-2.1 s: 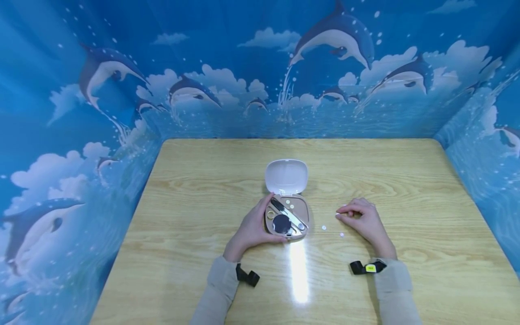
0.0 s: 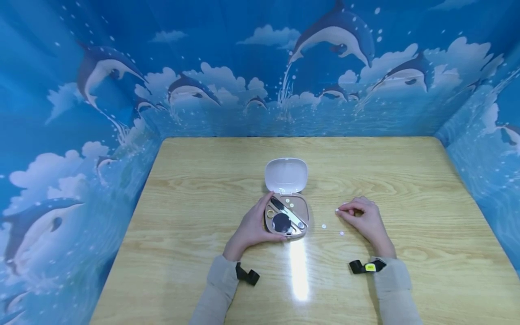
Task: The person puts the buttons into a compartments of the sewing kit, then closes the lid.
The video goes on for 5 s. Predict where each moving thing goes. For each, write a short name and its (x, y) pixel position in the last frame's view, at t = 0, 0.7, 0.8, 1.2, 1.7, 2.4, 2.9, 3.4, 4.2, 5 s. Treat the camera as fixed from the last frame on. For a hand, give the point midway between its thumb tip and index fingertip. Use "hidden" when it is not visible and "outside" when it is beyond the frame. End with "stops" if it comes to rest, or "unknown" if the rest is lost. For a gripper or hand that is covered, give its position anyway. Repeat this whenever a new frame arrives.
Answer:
small white button: (337, 210) (335, 214) (335, 214) (335, 213) (335, 212) (336, 212) (334, 207) (314, 200) (298, 206) (298, 206)
right hand: (339, 212) (338, 211) (338, 211) (338, 210) (337, 213) (338, 213) (335, 208) (315, 201) (297, 207) (315, 198)

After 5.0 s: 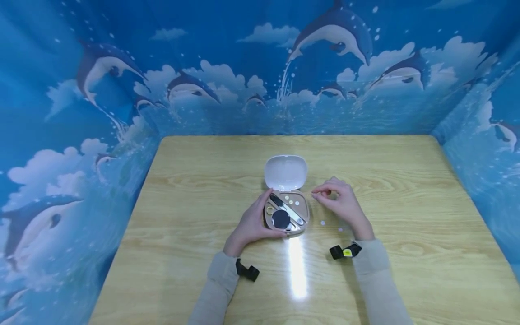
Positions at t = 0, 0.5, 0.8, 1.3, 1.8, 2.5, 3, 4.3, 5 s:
small pale pink button: (343, 201) (343, 201) (343, 201) (343, 201) (344, 202) (344, 203) (343, 203) (325, 196) (301, 208)
right hand: (314, 195) (347, 189) (352, 195) (347, 200) (344, 203) (345, 204) (343, 202) (326, 197) (302, 209)

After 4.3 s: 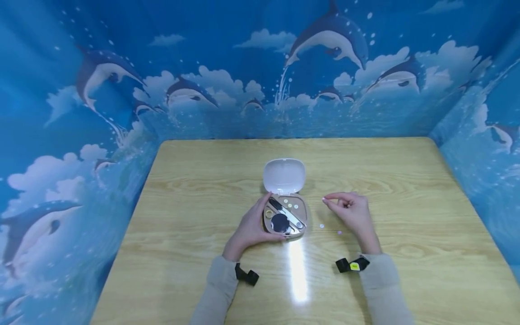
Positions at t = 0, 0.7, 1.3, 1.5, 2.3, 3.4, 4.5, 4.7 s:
small pale pink button: (323, 199) (300, 211) stops
right hand: (324, 200) (301, 212) (299, 213) (299, 213) (327, 206) (342, 233) stops

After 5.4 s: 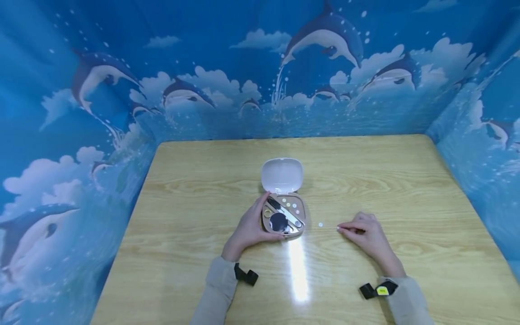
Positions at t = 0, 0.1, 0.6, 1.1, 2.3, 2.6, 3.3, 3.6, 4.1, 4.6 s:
small pale pink button: (338, 228) (339, 227) (336, 218) (325, 207) (293, 200) stops
right hand: (340, 231) (341, 230) (337, 222) (326, 211) (293, 202) (290, 201) (295, 198) (308, 194) (323, 215) (320, 227)

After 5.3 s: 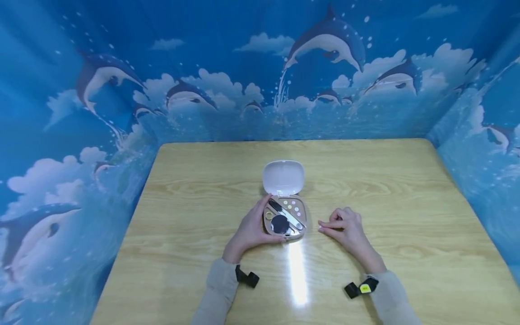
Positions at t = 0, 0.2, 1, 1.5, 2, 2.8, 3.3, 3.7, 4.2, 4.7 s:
small white button: (321, 227) (320, 228) (320, 225) (321, 226) (320, 225) (320, 224) (320, 222) (319, 223) (319, 222) (315, 216)
right hand: (320, 230) (320, 229) (320, 226) (321, 228) (320, 225) (321, 225) (320, 223) (321, 223) (322, 222) (318, 217)

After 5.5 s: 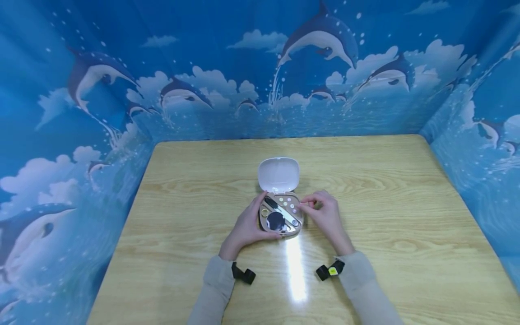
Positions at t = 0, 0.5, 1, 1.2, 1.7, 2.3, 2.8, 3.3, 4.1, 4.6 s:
right hand: (299, 204) (291, 203) (290, 202) (290, 202) (305, 195) (298, 206) (293, 213) (299, 203) (303, 168) (298, 179)

